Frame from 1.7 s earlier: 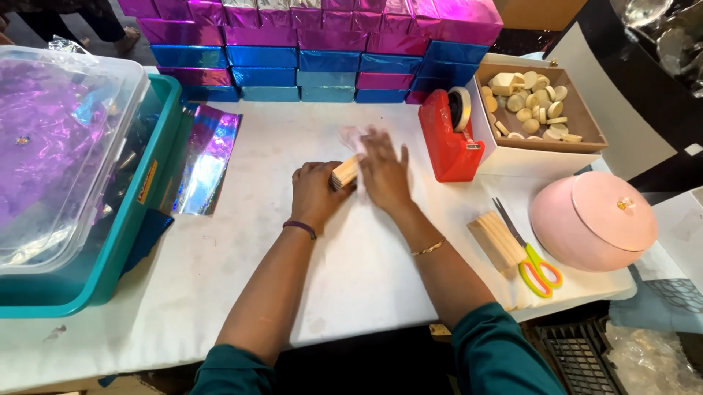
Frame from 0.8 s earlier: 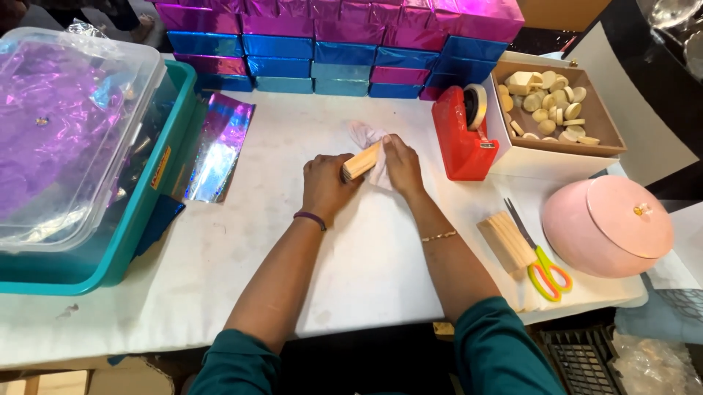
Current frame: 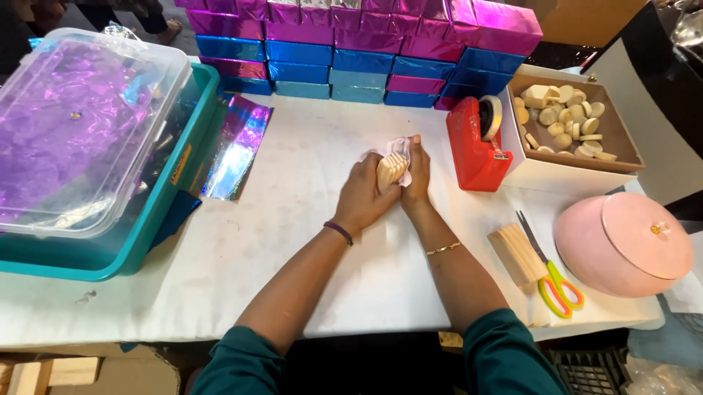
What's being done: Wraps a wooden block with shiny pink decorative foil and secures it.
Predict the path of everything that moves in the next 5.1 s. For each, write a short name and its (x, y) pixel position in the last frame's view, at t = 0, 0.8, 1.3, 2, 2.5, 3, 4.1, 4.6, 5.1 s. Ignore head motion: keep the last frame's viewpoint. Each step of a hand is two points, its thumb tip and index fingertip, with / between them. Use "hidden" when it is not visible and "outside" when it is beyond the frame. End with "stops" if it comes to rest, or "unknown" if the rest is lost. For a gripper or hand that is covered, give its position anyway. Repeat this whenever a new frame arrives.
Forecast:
ribbed wooden box with swivel lid: (391, 170) (371, 179) (367, 178) (379, 172) (379, 172) (366, 161) (373, 201) (373, 196) (367, 199)
pale pink cloth: (400, 157) (377, 158) (374, 168) (390, 155) (391, 159) (391, 168) (373, 183) (372, 174) (368, 182)
left hand: (395, 187)/(385, 161) (383, 194)/(371, 178) (380, 197)/(368, 182) outside outside (374, 163)/(356, 133) (359, 151)/(349, 138) (351, 153)/(348, 140) (349, 152)/(343, 138)
right hand: (423, 137)/(402, 148) (382, 155)/(385, 158) (373, 160)/(378, 161) (391, 146)/(396, 153) (388, 147)/(395, 151) (377, 171)/(382, 148) (365, 158)/(349, 164) (374, 154)/(357, 161) (359, 164)/(347, 167)

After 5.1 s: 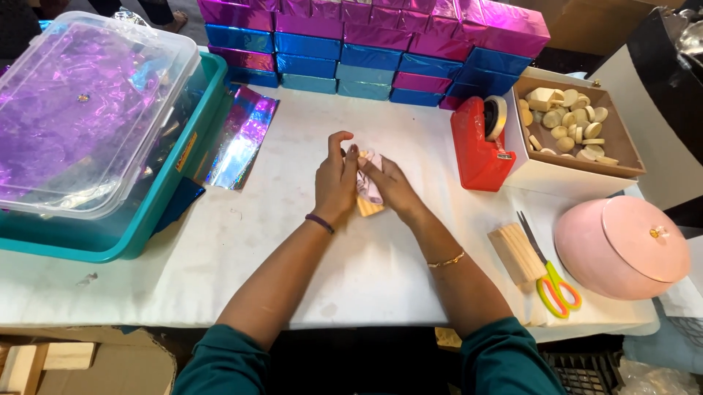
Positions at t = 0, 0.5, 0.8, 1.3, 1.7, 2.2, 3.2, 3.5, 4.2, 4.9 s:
ribbed wooden box with swivel lid: (368, 195) (365, 196) (333, 158) (352, 164) (359, 191) (354, 189) (322, 159) (381, 192) (355, 186) (334, 161)
pale pink cloth: (369, 179) (369, 183) (348, 195) (363, 190) (372, 186) (367, 195) (341, 209) (395, 186) (366, 191) (351, 212)
left hand: (351, 147)/(346, 133) (350, 144)/(357, 144) (318, 123)/(330, 123) (345, 130)/(346, 136) (359, 143)/(362, 149) (347, 140)/(352, 149) (298, 124)/(315, 128) (365, 148)/(371, 148) (351, 140)/(359, 148) (321, 130)/(333, 137)
right hand: (361, 160)/(349, 162) (357, 160)/(350, 171) (345, 169)/(342, 188) (361, 156)/(353, 176) (369, 148)/(353, 152) (359, 158)/(347, 160) (341, 172)/(332, 177) (381, 151)/(368, 156) (359, 160)/(347, 167) (349, 169)/(339, 182)

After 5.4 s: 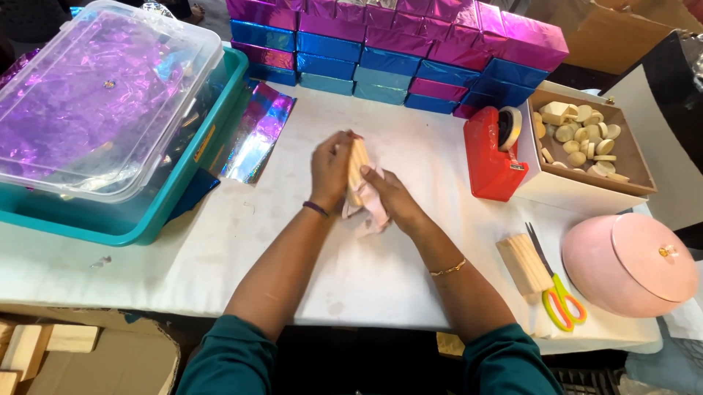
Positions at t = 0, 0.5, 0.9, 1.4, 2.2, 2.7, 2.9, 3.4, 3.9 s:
ribbed wooden box with swivel lid: (357, 167) (405, 170) (364, 128) (356, 142) (353, 142) (393, 185) (373, 146) (407, 198) (364, 142)
pale pink cloth: (370, 204) (422, 179) (382, 145) (380, 145) (361, 176) (417, 129) (384, 155) (405, 164) (387, 188)
left hand: (350, 137)/(359, 144) (392, 167)/(378, 165) (361, 145)/(354, 145) (362, 148)/(365, 142) (350, 140)/(339, 120) (392, 162)/(396, 145) (375, 147)/(385, 133) (402, 172)/(408, 159) (356, 131)/(354, 108)
right hand: (367, 168)/(358, 181) (432, 141)/(419, 143) (379, 172)/(392, 136) (378, 166)/(386, 133) (365, 178)/(376, 149) (425, 147)/(423, 129) (397, 162)/(402, 135) (416, 152)/(411, 148) (383, 172)/(390, 141)

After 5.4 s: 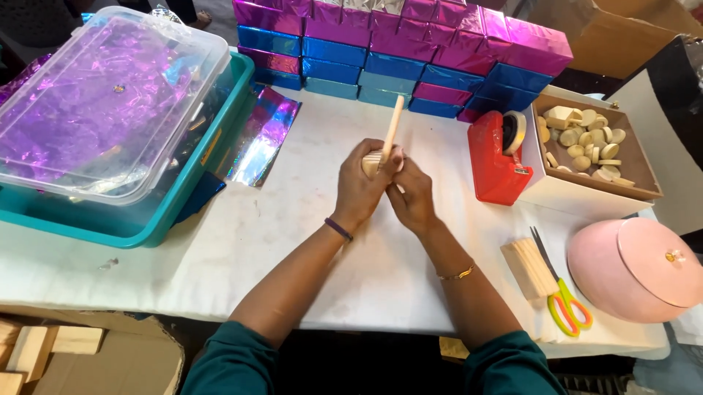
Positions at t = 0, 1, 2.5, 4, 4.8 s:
ribbed wooden box with swivel lid: (380, 157) (348, 140) (363, 180) (327, 173) (327, 173)
pale pink cloth: (398, 162) (367, 170) (462, 191) (462, 191) (446, 188)
left hand: (400, 161)/(391, 151) (347, 128)/(355, 136) (356, 133)/(316, 107) (415, 136)/(417, 122) unknown
right hand: (382, 183)/(379, 178) (378, 184)/(371, 173) (379, 197)/(387, 157) (452, 150)/(452, 146) (440, 183)/(446, 171)

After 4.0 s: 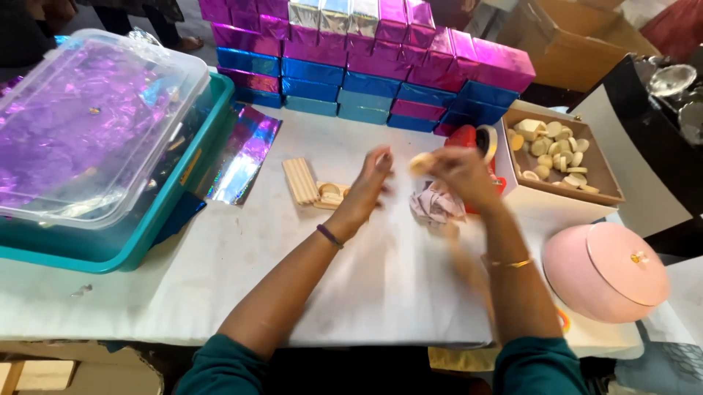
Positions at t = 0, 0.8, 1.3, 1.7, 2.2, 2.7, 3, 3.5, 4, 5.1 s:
pale pink cloth: (435, 205) (424, 203) (429, 203) (416, 201) (388, 171) (401, 191) (385, 195) (376, 190) (379, 187) (415, 169)
small round wooden lid: (421, 165) hidden hidden (365, 137) hidden hidden hidden hidden hidden hidden
right hand: (428, 167)/(428, 162) (419, 198)/(423, 186) (430, 193)/(446, 177) (424, 214)/(426, 197) (396, 193)/(397, 171) (383, 203)/(377, 204) (377, 212)/(376, 200) (380, 214)/(373, 194) (377, 208)/(377, 203) (416, 171)/(412, 168)

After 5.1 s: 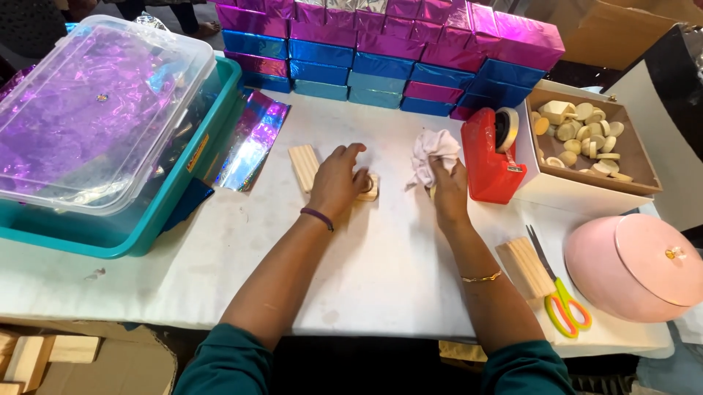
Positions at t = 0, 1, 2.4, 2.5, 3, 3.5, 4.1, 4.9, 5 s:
ribbed wooden box with swivel lid: (335, 181) (335, 181) (335, 181) (335, 181) (335, 181) (335, 181) (352, 187) (364, 192) (365, 197)
pale pink cloth: (433, 155) (383, 181) (398, 198) (409, 195) (409, 201) (432, 193) (458, 184) stops
left hand: (366, 173)/(365, 151) (364, 147)/(393, 152) (382, 171)/(402, 148) (393, 184)/(401, 147) (400, 176)/(407, 144) (346, 139)/(352, 122) (348, 163)/(327, 129) (368, 215)/(366, 183) (371, 216)/(372, 185)
right hand: (434, 157)/(430, 154) (397, 199)/(381, 185) (394, 200)/(392, 188) (395, 198)/(395, 200) (393, 202)/(391, 192) (424, 184)/(428, 166) (370, 207)/(370, 190) (371, 210)/(381, 159) (371, 214)/(374, 169)

